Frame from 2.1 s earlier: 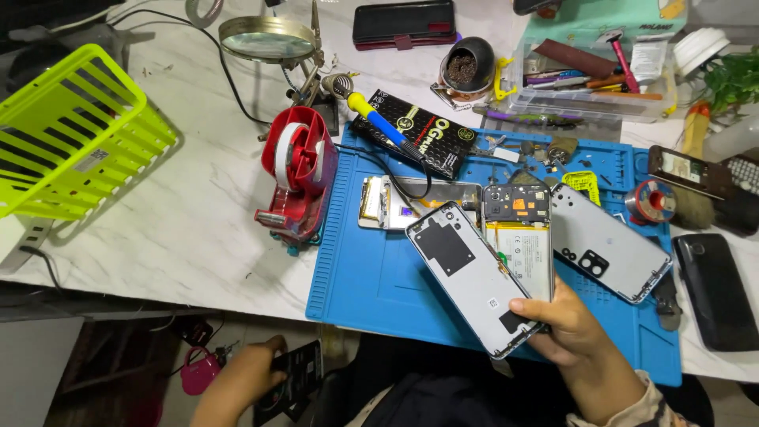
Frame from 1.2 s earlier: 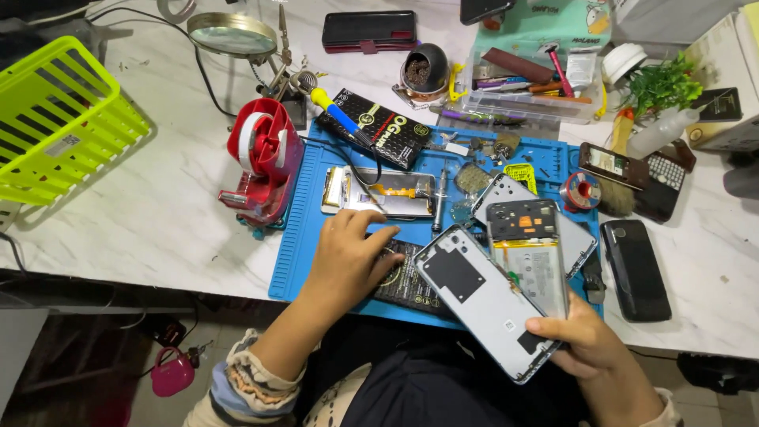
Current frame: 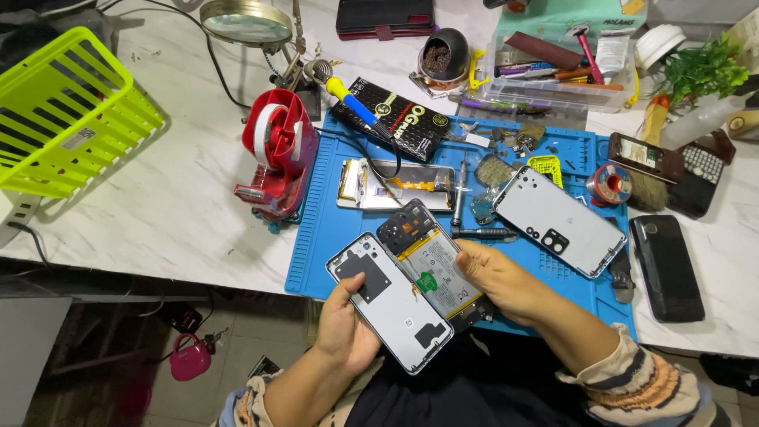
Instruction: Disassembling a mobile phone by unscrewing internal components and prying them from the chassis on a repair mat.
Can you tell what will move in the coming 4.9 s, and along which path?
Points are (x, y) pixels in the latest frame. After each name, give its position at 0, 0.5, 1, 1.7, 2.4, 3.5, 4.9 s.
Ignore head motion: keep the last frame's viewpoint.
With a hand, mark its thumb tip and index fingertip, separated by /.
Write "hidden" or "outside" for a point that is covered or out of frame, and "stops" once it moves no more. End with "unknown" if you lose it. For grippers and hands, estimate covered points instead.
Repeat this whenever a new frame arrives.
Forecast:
silver phone back cover with black patches: (390, 302) (386, 316) (389, 313) (392, 298) (389, 309) (400, 314) (402, 314)
opened phone chassis with battery: (432, 263) (418, 273) (424, 271) (431, 260) (423, 265) stops
dark grey precision screwdriver: (484, 234) (484, 234) (484, 234) (484, 234) (484, 234) (484, 234) (455, 245)
left hand: (364, 277)/(396, 265) (359, 291)/(385, 277) (363, 289)/(385, 272) (370, 273)/(370, 263) (367, 293)/(360, 262) (367, 306)/(346, 262) (370, 286)/(372, 280)
right hand: (459, 254)/(427, 254) (433, 265)/(442, 271) (439, 264)/(445, 257) (446, 257)/(448, 244) (435, 324)/(435, 238) (462, 312)/(438, 256) (442, 259)/(449, 238)

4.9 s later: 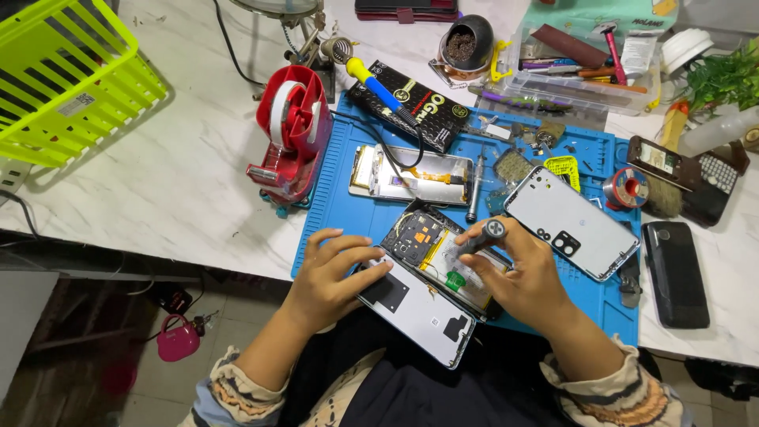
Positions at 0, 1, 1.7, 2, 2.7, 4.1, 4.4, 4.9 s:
opened phone chassis with battery: (441, 261) (436, 250) (431, 249) stops
dark grey precision screwdriver: (480, 241) (414, 250) (399, 252) (396, 255) (389, 261) (385, 253) (391, 245) (391, 239)
left hand: (385, 278)/(387, 271) (390, 269)/(394, 266) (385, 262)/(392, 263) stops
right hand: (461, 254)/(470, 232) (405, 256)/(422, 239) (394, 257)/(402, 241) (393, 260)/(390, 251) (392, 268)/(387, 264) (398, 262)/(385, 252) (395, 259)/(389, 240) (400, 253)/(394, 229)

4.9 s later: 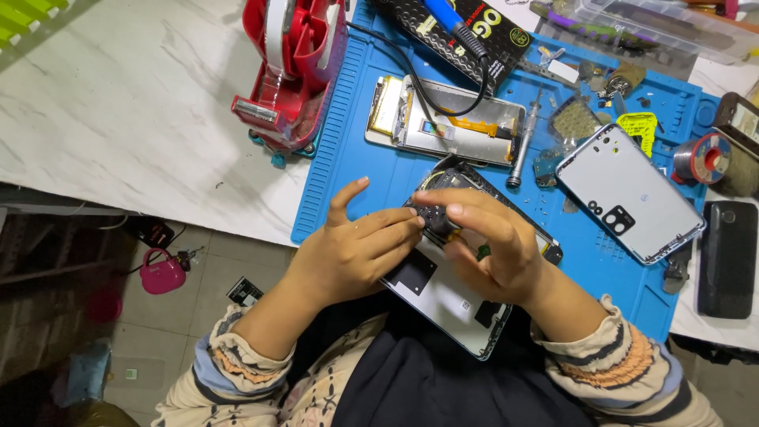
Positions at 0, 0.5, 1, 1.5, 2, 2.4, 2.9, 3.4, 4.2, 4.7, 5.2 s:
dark grey precision screwdriver: (438, 219) (442, 216) (458, 221) (439, 228) (420, 235) (421, 229) (473, 250) (438, 226) (433, 228) (427, 233) (428, 218)
left hand: (415, 235)/(420, 240) (414, 235)/(420, 238) (418, 239)/(424, 244) (415, 245)/(413, 250) (410, 255)/(405, 256) (407, 257)/(405, 253) (407, 262)/(409, 251) (405, 261)/(413, 249) (407, 251)/(414, 247) (409, 257)/(403, 255) (407, 253)/(411, 250)
right hand: (447, 238)/(445, 208) (443, 233)/(444, 202) (444, 234)/(481, 206) (443, 222)/(434, 190) (444, 222)/(409, 201) (440, 227)/(420, 204) (455, 234)/(443, 220) (428, 232)/(453, 224) (417, 228)/(436, 228) (407, 248)/(400, 248) (412, 237)/(424, 214)

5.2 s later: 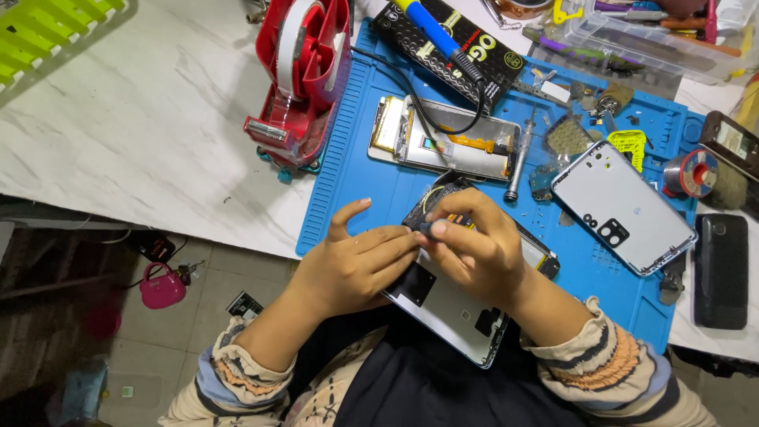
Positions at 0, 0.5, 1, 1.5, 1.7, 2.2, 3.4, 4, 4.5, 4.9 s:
dark grey precision screwdriver: (432, 229) (437, 223) (433, 221) (435, 217) (437, 214) (442, 216) (464, 226) (454, 235) (471, 219) (452, 212)
left hand: (411, 262)/(414, 261) (414, 261)/(419, 256) (413, 259)/(418, 258) (412, 265)/(418, 256) (411, 267)/(417, 257) (412, 271)/(418, 259) (419, 261)/(427, 261) (418, 262)/(424, 261) (421, 266)/(430, 268) (418, 259)/(428, 260)
right hand: (416, 247)/(428, 224) (423, 248)/(441, 218) (417, 250)/(435, 207) (427, 241)/(439, 203) (432, 231)/(445, 188) (433, 230)/(450, 187) (442, 241)/(480, 198) (437, 249)/(474, 212) (444, 231)/(494, 204) (435, 220)/(472, 187)

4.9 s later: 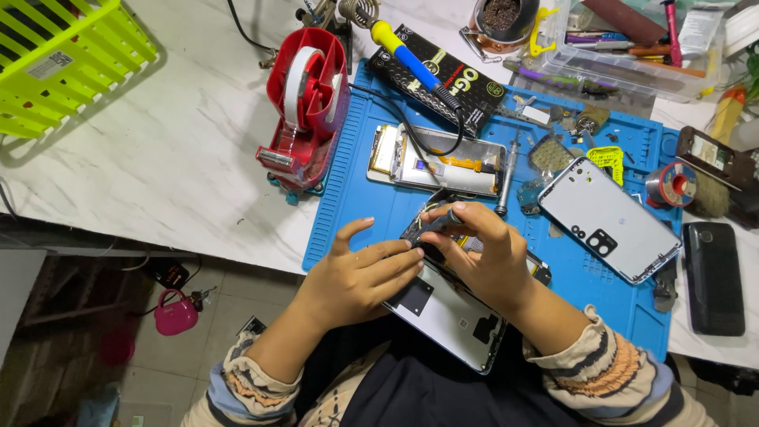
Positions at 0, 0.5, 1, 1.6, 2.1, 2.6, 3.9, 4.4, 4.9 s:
dark grey precision screwdriver: (439, 224) (425, 231) (424, 234) (427, 225) (427, 226) (431, 223) (440, 226) (437, 231) (434, 229)
left hand: (410, 269)/(421, 270) (410, 273)/(420, 270) (408, 275)/(418, 269) (405, 275)/(416, 269) (405, 277)/(417, 269) (403, 279)/(420, 266) (419, 294)/(426, 264) stops
right hand: (425, 233)/(454, 201) (416, 238)/(424, 222) (422, 239)/(423, 222) (429, 230)/(429, 203) (431, 232)/(433, 204) (427, 234)/(437, 198) (429, 242)/(436, 219) (428, 242)/(435, 220) (429, 232)/(430, 208)

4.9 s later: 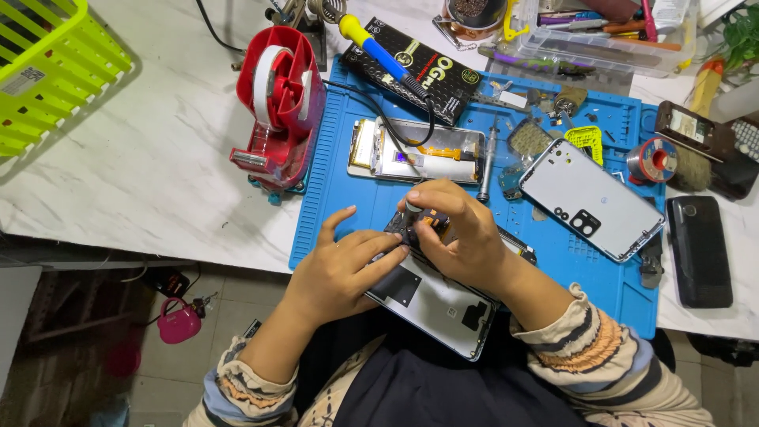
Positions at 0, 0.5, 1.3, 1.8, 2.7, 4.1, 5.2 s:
dark grey precision screwdriver: (410, 218) (412, 210) (412, 199) (415, 201) (419, 196) (433, 191) (424, 198)
left hand: (403, 287)/(408, 252) (404, 287)/(407, 250) (402, 281)/(402, 248) (402, 280)/(405, 245) (402, 280)/(403, 247) (395, 273)/(405, 257) (392, 276)/(404, 257)
right hand: (407, 221)/(404, 198) (408, 219)/(409, 188) (405, 214)/(409, 176) (415, 213)/(421, 173) (417, 210)/(429, 169) (426, 199)/(449, 164) (414, 202)/(433, 173)

